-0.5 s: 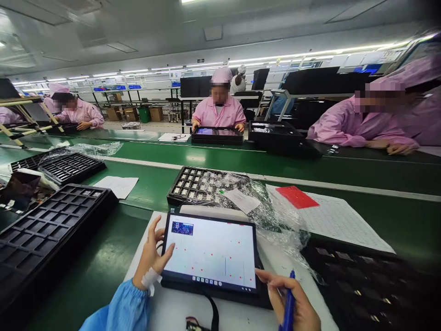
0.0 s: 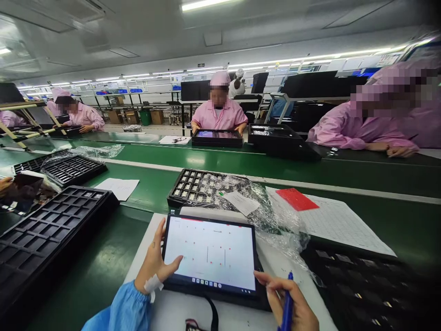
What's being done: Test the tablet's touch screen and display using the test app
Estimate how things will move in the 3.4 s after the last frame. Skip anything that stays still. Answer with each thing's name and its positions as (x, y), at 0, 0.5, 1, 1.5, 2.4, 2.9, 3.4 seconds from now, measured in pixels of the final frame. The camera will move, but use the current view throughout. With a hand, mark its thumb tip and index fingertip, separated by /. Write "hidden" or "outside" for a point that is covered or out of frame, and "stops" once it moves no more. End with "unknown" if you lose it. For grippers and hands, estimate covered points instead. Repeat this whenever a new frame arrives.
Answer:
left hand: (177, 251)/(163, 218) (172, 243)/(159, 217) (175, 245)/(163, 219) (165, 237)/(160, 218) (169, 240)/(160, 218) stops

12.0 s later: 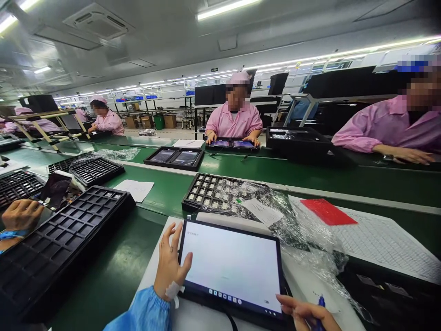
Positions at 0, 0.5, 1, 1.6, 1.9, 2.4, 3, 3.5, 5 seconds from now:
left hand: (185, 248)/(179, 224) (186, 247)/(186, 227) (177, 241)/(165, 221) (191, 269)/(176, 223) (192, 275)/(179, 225) (186, 250)/(171, 219) (193, 260)/(179, 232) (200, 276)/(194, 243) (202, 275)/(199, 247)

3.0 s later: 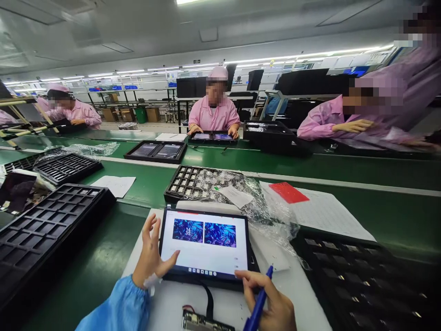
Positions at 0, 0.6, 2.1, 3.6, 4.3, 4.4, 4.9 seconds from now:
blue pen: (260, 301) (261, 300) (266, 303) (266, 294) (264, 295) (256, 291) (267, 296)
left hand: (174, 245)/(158, 221) (180, 259)/(172, 229) (181, 257)/(177, 232) (185, 269)/(194, 256) (150, 233)/(144, 216) stops
right hand: (245, 280)/(247, 287) (247, 281)/(247, 285) (253, 279)/(254, 286) (254, 271)/(257, 278) (252, 272)/(247, 264) (248, 273)/(241, 261) (256, 272)/(255, 279)

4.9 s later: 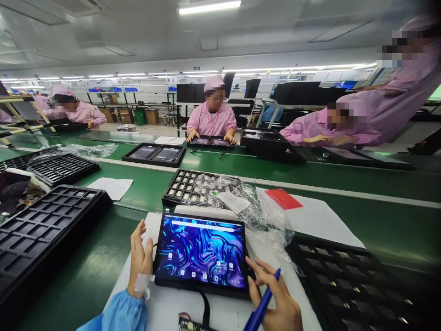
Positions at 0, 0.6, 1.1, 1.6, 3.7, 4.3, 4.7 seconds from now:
blue pen: (263, 303) (276, 305) (287, 326) (271, 323) hidden (274, 303) (260, 307)
left hand: (147, 236)/(142, 220) (150, 236)/(145, 221) (154, 239)/(151, 225) (157, 239)/(152, 224) (184, 251)/(188, 229) (149, 237)/(146, 223) (160, 240)/(158, 227)
right hand: (252, 278)/(252, 286) (260, 279)/(250, 275) (267, 278)/(254, 276) (253, 275)/(259, 289) unknown

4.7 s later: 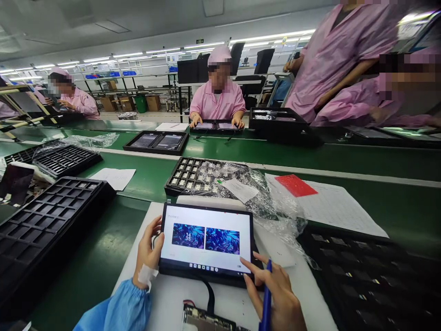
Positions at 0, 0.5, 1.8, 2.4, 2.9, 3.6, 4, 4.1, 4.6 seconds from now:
blue pen: (267, 298) (271, 302) (266, 283) (261, 316) (258, 300) (257, 314) (235, 297) (231, 288) (256, 292)
left hand: (161, 231)/(160, 217) (160, 231)/(161, 220) (156, 230)/(159, 219) (152, 230)/(152, 218) (153, 230)/(155, 218) (169, 244)/(175, 231) (159, 237)/(164, 224) (159, 237)/(164, 224) (155, 238)/(161, 226)
right hand: (247, 276)/(247, 281) (251, 276)/(251, 279) (248, 266)/(263, 260) (251, 276)/(248, 272) (255, 266)/(248, 255) (249, 281)/(232, 273) (238, 268)/(216, 251) (240, 258)/(216, 241) (254, 269)/(243, 254)

